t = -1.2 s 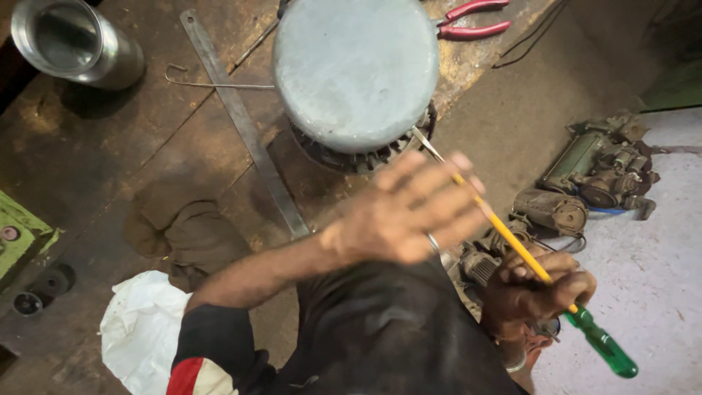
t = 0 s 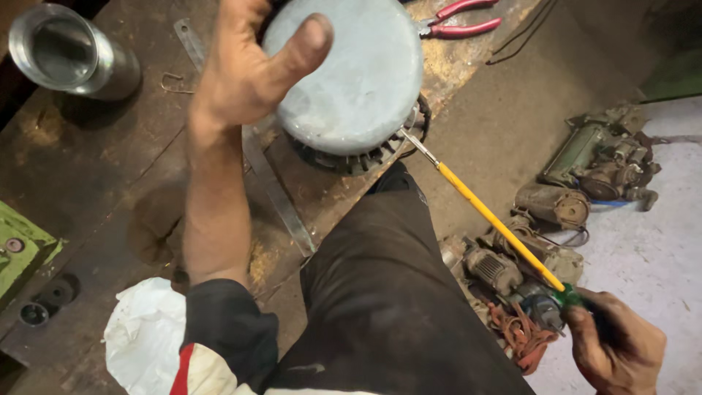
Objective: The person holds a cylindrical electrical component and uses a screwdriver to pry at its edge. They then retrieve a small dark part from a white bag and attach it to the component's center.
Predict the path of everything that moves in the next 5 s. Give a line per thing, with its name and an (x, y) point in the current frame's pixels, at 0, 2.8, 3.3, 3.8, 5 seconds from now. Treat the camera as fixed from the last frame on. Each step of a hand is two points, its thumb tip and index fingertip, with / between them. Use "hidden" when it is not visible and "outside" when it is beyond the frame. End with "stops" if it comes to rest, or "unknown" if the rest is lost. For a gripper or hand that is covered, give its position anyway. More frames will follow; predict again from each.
long yellow screwdriver with green handle: (507, 234) (522, 230) (519, 232) (506, 223) (528, 238)
right hand: (575, 306)/(576, 296) (573, 290)/(585, 273) (573, 291)/(578, 276) (569, 287)/(552, 269) (585, 297)/(588, 283)

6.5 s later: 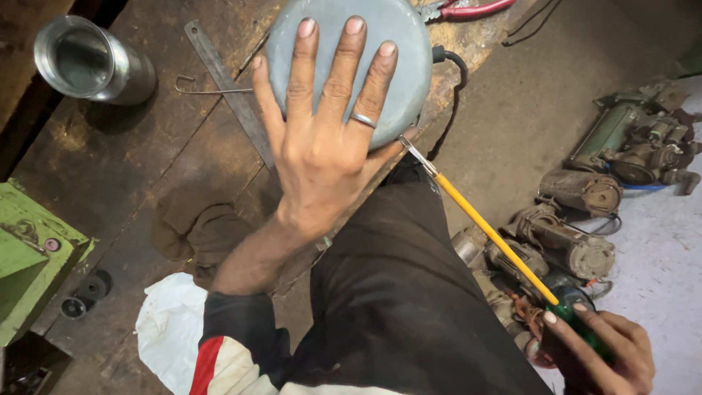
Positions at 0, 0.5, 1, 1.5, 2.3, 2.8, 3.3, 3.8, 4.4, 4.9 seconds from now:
long yellow screwdriver with green handle: (505, 247) (487, 250) (487, 251) (499, 252) (501, 249) (504, 248) (491, 253) (502, 253) (496, 256) (502, 250)
left hand: (402, 143)/(391, 54) (402, 138)/(392, 50) (399, 141)/(391, 56) (400, 138)/(387, 65) (400, 143)/(395, 62) (400, 142)/(390, 65) (398, 145)/(390, 73) (404, 137)/(394, 70) (406, 133)/(398, 64) (395, 144)/(395, 72)
right hand: (540, 333)/(552, 315) (535, 318)/(540, 304) (529, 327)/(535, 305) (562, 322)/(550, 312) (565, 322)/(556, 309) (573, 318)/(559, 317) (551, 321)/(540, 304) (555, 324)/(559, 303) (553, 325)/(543, 298) (545, 311)/(554, 293)

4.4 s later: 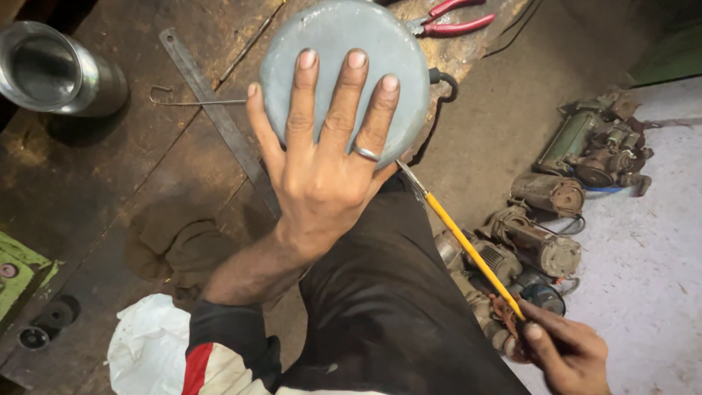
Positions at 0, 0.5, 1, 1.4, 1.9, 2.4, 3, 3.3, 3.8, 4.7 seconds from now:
long yellow screwdriver with green handle: (478, 261) (484, 256) (484, 263) (484, 264) (479, 267) (476, 265) (502, 267) (551, 244) (502, 214) (469, 242)
cylindrical electric motor with gray cap: (346, 84) (346, 86) (348, 96) (345, 93) (348, 95) (353, 94) (347, 101) (351, 85) (320, 80) (335, 79)
left hand: (397, 145)/(394, 80) (386, 156)/(391, 87) (391, 139)/(395, 93) (374, 132)/(388, 93) (373, 140)/(392, 99) (384, 143)/(401, 99) (391, 169)/(398, 112) (310, 172)/(368, 114) (405, 142)/(372, 67) (391, 154)/(382, 106)
right hand: (534, 327)/(523, 301) (525, 314)/(534, 296) (526, 312)/(531, 295) (527, 315)/(523, 297) (528, 323)/(509, 308) (525, 318)/(503, 309) (559, 319)/(545, 301) (588, 310)/(576, 285) (525, 279)/(530, 258) (507, 301)/(509, 285)

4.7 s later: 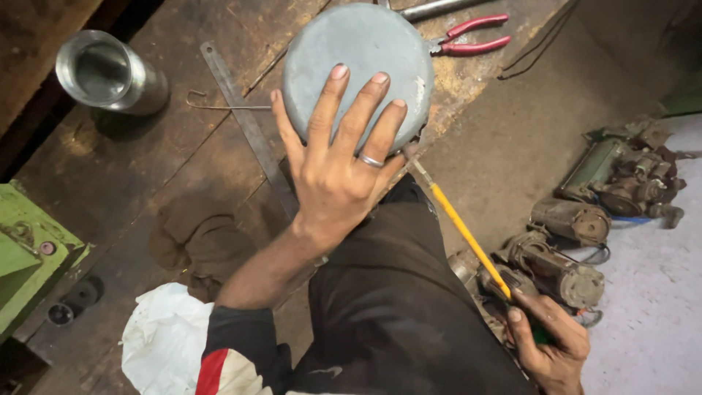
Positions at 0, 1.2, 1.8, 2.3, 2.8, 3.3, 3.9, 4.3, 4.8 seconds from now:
long yellow screwdriver with green handle: (477, 248) (474, 259) (484, 262) (493, 267) (482, 276) (493, 267) (491, 262) (496, 259) (490, 262)
cylindrical electric motor with gray cap: (358, 81) (368, 72) (371, 77) (371, 75) (372, 78) (371, 81) (364, 72) stops
left hand: (405, 154)/(399, 106) (410, 149)/(415, 98) (411, 164)/(418, 102) (407, 151)/(415, 102) (412, 145)/(417, 106) (411, 151)/(417, 108) (401, 140)/(411, 97) stops
right hand: (514, 308)/(516, 292) (509, 319)/(521, 303) (512, 321)/(525, 306) (536, 327)/(541, 314) (535, 342)/(519, 332) (540, 339)/(549, 321) (543, 330)/(532, 309) (550, 326)/(548, 309) (539, 319)/(539, 300)

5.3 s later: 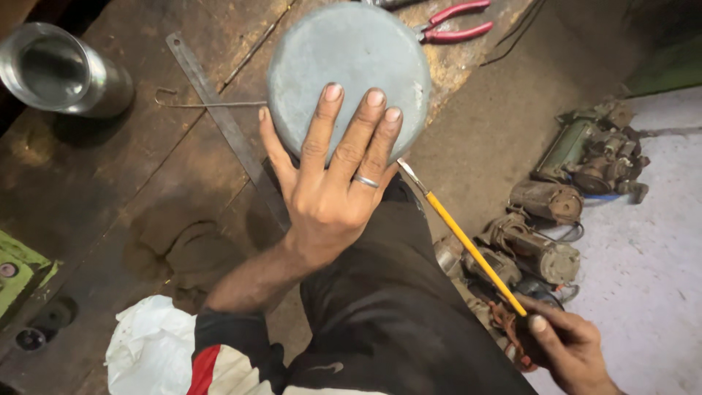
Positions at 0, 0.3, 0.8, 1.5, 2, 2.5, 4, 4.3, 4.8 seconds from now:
long yellow screwdriver with green handle: (480, 260) (484, 256) (487, 256) (494, 252) (493, 256) (492, 251) (421, 137) (441, 205) hidden
cylindrical electric motor with gray cap: (350, 86) (352, 86) (358, 88) (358, 84) (368, 84) (355, 99) (370, 293) stops
white plastic bag: (150, 347) (150, 347) (150, 347) (150, 347) (150, 347) (150, 347) (150, 347) (150, 347) outside
dark brown rag: (182, 248) (182, 248) (182, 248) (182, 248) (182, 248) (182, 248) (182, 248) (182, 248) (267, 221)
left hand: (395, 152)/(396, 111) (397, 155)/(397, 114) (398, 155)/(403, 114) (396, 148)/(406, 112) (400, 148)/(415, 114) (403, 176)/(407, 135) (245, 376)/outside outside outside
right hand: (534, 319)/(516, 296) (530, 319)/(530, 295) (533, 312)/(536, 293) (541, 303)/(535, 290) (542, 308)/(530, 296) (548, 301)/(539, 286) (422, 127)/(432, 107) (483, 205)/(490, 199) (302, 303)/(274, 302)

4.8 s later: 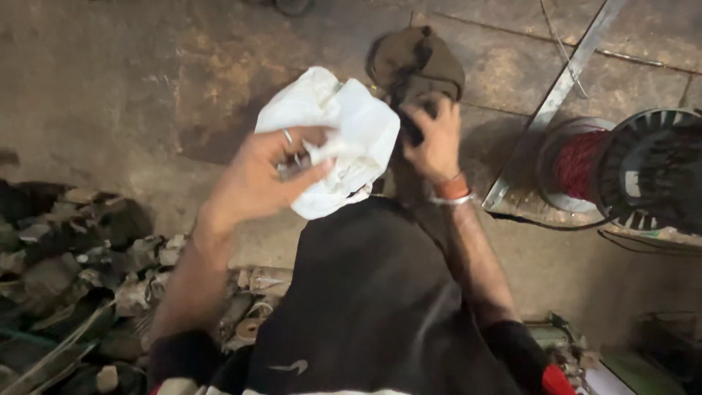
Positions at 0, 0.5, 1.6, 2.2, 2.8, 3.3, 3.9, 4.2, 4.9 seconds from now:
white plastic bag: (329, 137) (361, 119) (368, 127) (362, 127) (394, 123) (405, 143) (411, 148) (403, 132) (403, 131)
dark brown rag: (417, 77) (490, 95) (472, 46) stops
small dark metal bolts: hidden hidden hidden (361, 117) (386, 118) (424, 47) hidden hidden hidden
left hand: (331, 167)/(331, 139) (342, 105)/(409, 31) (346, 107)/(390, 62) (340, 110)/(381, 73) (359, 100)/(398, 57) (372, 131)/(370, 81) (372, 133)/(374, 78) (364, 101)/(382, 60) (369, 108)/(374, 66)
right hand: (409, 134)/(410, 102) (474, 160)/(472, 148) (366, 124)/(369, 90) (371, 128)/(362, 109) (411, 111)/(382, 106) (418, 72)/(413, 60) (426, 55)/(423, 52) (403, 121)/(396, 103) (383, 113)/(375, 86)

